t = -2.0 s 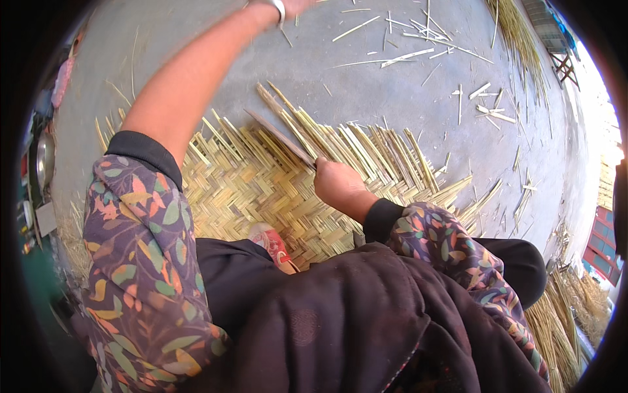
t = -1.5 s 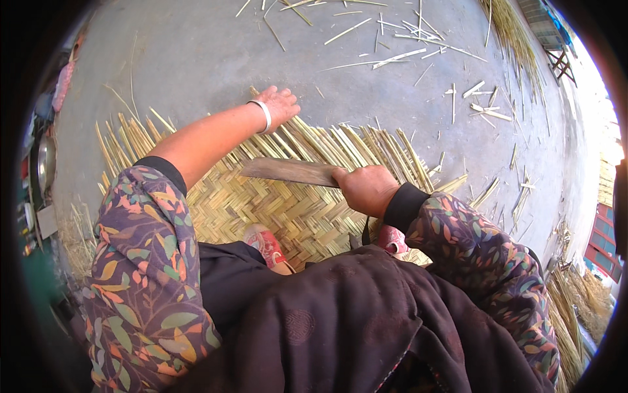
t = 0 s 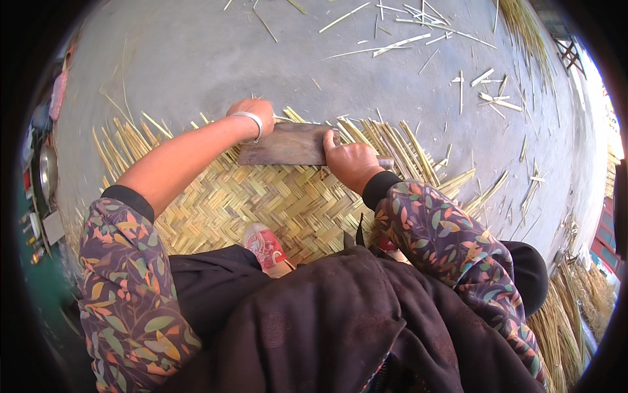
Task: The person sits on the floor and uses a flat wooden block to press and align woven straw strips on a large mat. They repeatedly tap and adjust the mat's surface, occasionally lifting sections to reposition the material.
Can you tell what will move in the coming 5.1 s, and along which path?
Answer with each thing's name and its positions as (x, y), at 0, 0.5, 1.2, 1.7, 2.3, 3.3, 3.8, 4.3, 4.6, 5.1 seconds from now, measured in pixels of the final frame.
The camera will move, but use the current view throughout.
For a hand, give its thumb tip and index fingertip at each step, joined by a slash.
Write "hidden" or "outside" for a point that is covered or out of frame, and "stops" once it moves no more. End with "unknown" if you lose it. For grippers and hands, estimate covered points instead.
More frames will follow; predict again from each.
cleaver with wooden handle: (297, 145) (294, 166) (304, 146) (303, 144) (258, 194) (185, 127) (189, 124) (247, 165) (260, 177) (248, 173)
left hand: (272, 122)/(265, 122) (321, 87)/(324, 68) (295, 120)/(285, 116) (389, 26)/(375, 34) (179, 122)/(182, 110) (170, 98)/(170, 102) (133, 49)/(144, 54) (226, 304)/(216, 301) (263, 303)/(260, 305) (257, 297)/(251, 300)
right hand: (339, 156)/(335, 133) (340, 171)/(330, 150) (346, 153)/(339, 131) (347, 153)/(341, 132) (307, 189)/(292, 176) (222, 123)/(217, 115) (225, 123)/(227, 117) (282, 171)/(276, 159) (299, 176)/(289, 165) (291, 166)/(280, 158)

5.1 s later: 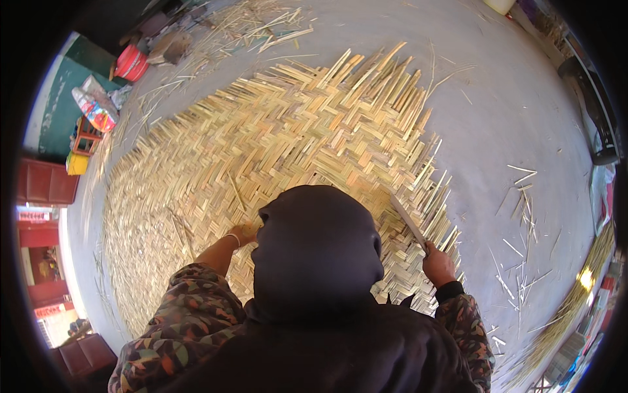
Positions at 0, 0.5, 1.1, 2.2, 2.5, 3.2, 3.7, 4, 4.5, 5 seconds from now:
cleaver with wooden handle: (409, 220) (414, 223) (420, 226) (400, 129) (395, 136) (387, 154) (376, 159) (371, 157) (359, 145) (353, 130)
left hand: (260, 239)/(246, 229) (263, 237)/(249, 225) (268, 237)/(254, 228) (257, 231)/(249, 229) (239, 148)/(231, 143) (285, 135)/(285, 122) (302, 124)/(291, 105) (300, 120)/(291, 104) (293, 122)/(286, 107) (326, 107)/(321, 99)
right hand: (429, 256)/(427, 244) (431, 255)/(431, 238) (438, 249)/(435, 235) (406, 159)/(408, 163) (404, 163)/(408, 164) (400, 175)/(399, 165) (397, 178)/(392, 165) (394, 177)/(388, 165) (387, 170)/(381, 163) (370, 159)/(369, 160)

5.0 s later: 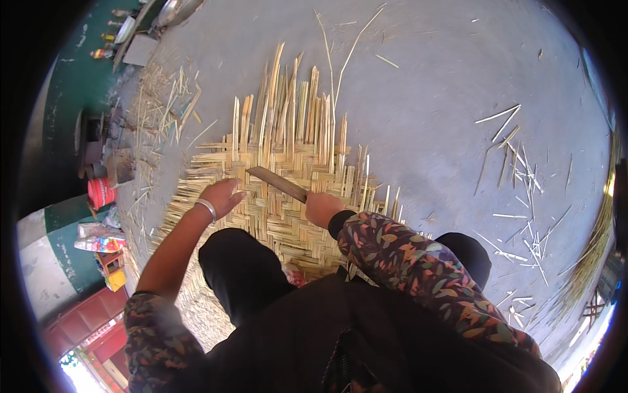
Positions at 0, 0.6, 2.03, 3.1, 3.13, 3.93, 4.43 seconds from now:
cleaver with wooden handle: (283, 185) (296, 181) (342, 139) (345, 138) (343, 135) (319, 166) (314, 153)
long thin bent straw strip: (347, 59) (347, 59) (383, 19) (391, 43) stops
thin straw sliver: (327, 49) (327, 49) (425, 27) (443, 40) stops
left hand: (242, 194)/(238, 182) (316, 117)/(327, 111) (364, 82)/(374, 79) (352, 109)/(350, 106) (359, 98)/(358, 99) (325, 103)/(319, 100) (324, 89)/(314, 89)
right hand: (311, 205)/(313, 201) (328, 203)/(321, 195) (371, 169)/(370, 157) (364, 158)/(367, 143) (363, 158)/(366, 144) (353, 192)/(350, 182) (348, 175)/(343, 159)

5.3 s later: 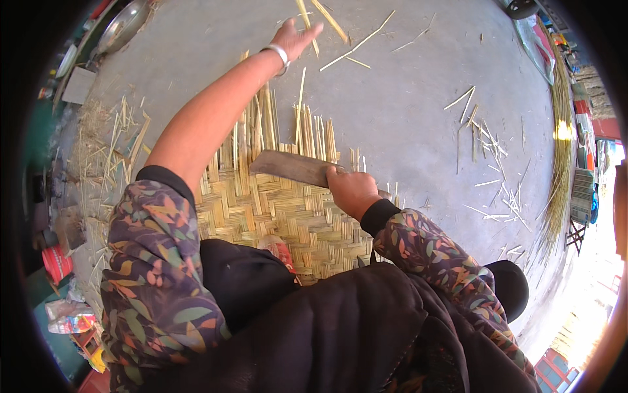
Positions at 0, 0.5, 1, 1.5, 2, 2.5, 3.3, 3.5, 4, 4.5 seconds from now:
cleaver with wooden handle: (299, 169) (308, 164) (310, 163) (303, 188) (301, 174) (303, 159) (296, 175) (291, 161) (287, 138) (294, 142)
narrow straw offcut: (300, 98) (305, 91) (312, 63) (319, 37) stops
bunch of short straw offcuts: hidden hidden hidden hidden hidden hidden (266, 84) (266, 83) (265, 82) (281, 89)
left hand: (325, 36)/(314, 38) (305, 110)/(298, 119) (320, 57)/(313, 59) (272, 129)/(274, 131) (269, 129)/(274, 129) (266, 128)/(267, 129) (277, 105)/(264, 111) (280, 101)/(270, 106) (268, 81)/(274, 91) (283, 91)/(285, 101)
right hand: (341, 187)/(337, 171) (348, 182)/(345, 171) (348, 181)/(347, 172) (342, 200)/(335, 190) (345, 189)/(336, 180) (340, 174)/(333, 160) (344, 189)/(334, 178) (339, 176)/(331, 167) (327, 151)/(321, 137) (322, 154)/(323, 148)

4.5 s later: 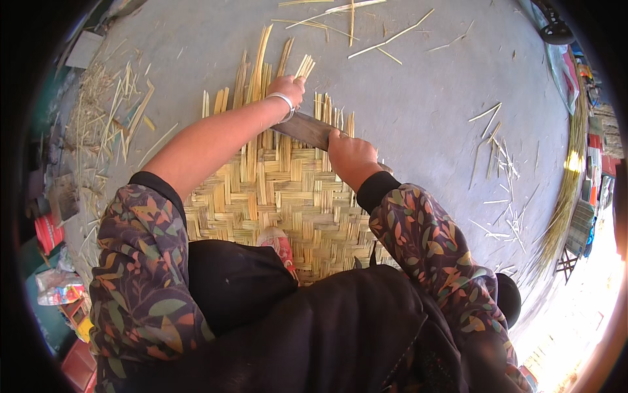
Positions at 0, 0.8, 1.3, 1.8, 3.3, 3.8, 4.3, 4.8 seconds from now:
cleaver with wooden handle: (309, 131) (281, 160) (271, 131) (281, 136) (272, 155) (262, 164) (240, 131) (248, 126)
bunch of long straw offcuts: (262, 54) (261, 55) (255, 50) (307, 44) hidden hidden hidden hidden
bunch of pale straw offcuts: hidden hidden hidden (238, 80) (257, 81) hidden hidden hidden
left hand: (305, 73)/(306, 85) (270, 88)/(261, 91) (258, 73)/(262, 80) (292, 59)/(291, 74) (258, 87)/(259, 98) (230, 85)/(216, 86) (240, 88)/(234, 90) (243, 95)/(240, 96)
right hand: (338, 148)/(340, 141) (330, 176)/(320, 164) (315, 149)/(315, 134) (307, 149)/(312, 141) (299, 165)/(301, 151) (307, 177)/(299, 161) (286, 139)/(284, 128) (281, 135)/(286, 129)

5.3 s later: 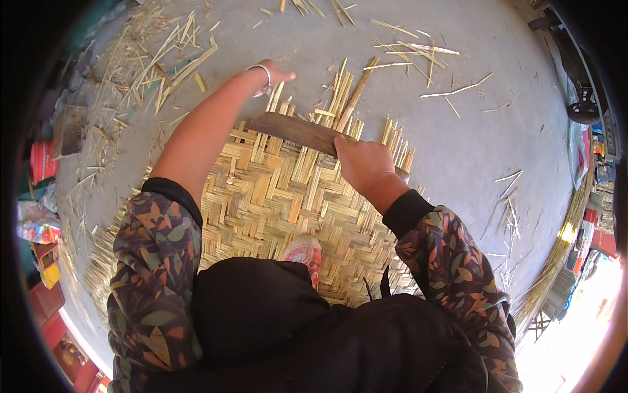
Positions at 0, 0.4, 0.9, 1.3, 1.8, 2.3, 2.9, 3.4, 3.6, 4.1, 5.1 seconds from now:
cleaver with wooden handle: (302, 134) (300, 118) (305, 123) (298, 123) (302, 120) (300, 117) (394, 113) (449, 264) (474, 293) (487, 287) (454, 285)
left hand: (293, 74)/(277, 74) (293, 85)/(291, 86) (272, 94)/(270, 96) (280, 87)/(279, 91) (271, 91)/(271, 94) (300, 35)/(300, 40) (304, 100)/(304, 102) (351, 160)/(353, 156) (404, 384)/(404, 343) (350, 343)/(356, 307) outside
right hand: (347, 156)/(349, 148) (340, 143)/(343, 138) (337, 147)/(342, 141) (341, 148)/(345, 143) (335, 144)/(340, 138) (341, 141)/(341, 135) (418, 149)/(417, 147) (457, 292)/(449, 288) (474, 313)/(465, 310) (501, 328)/(488, 306) (470, 327)/(457, 308)

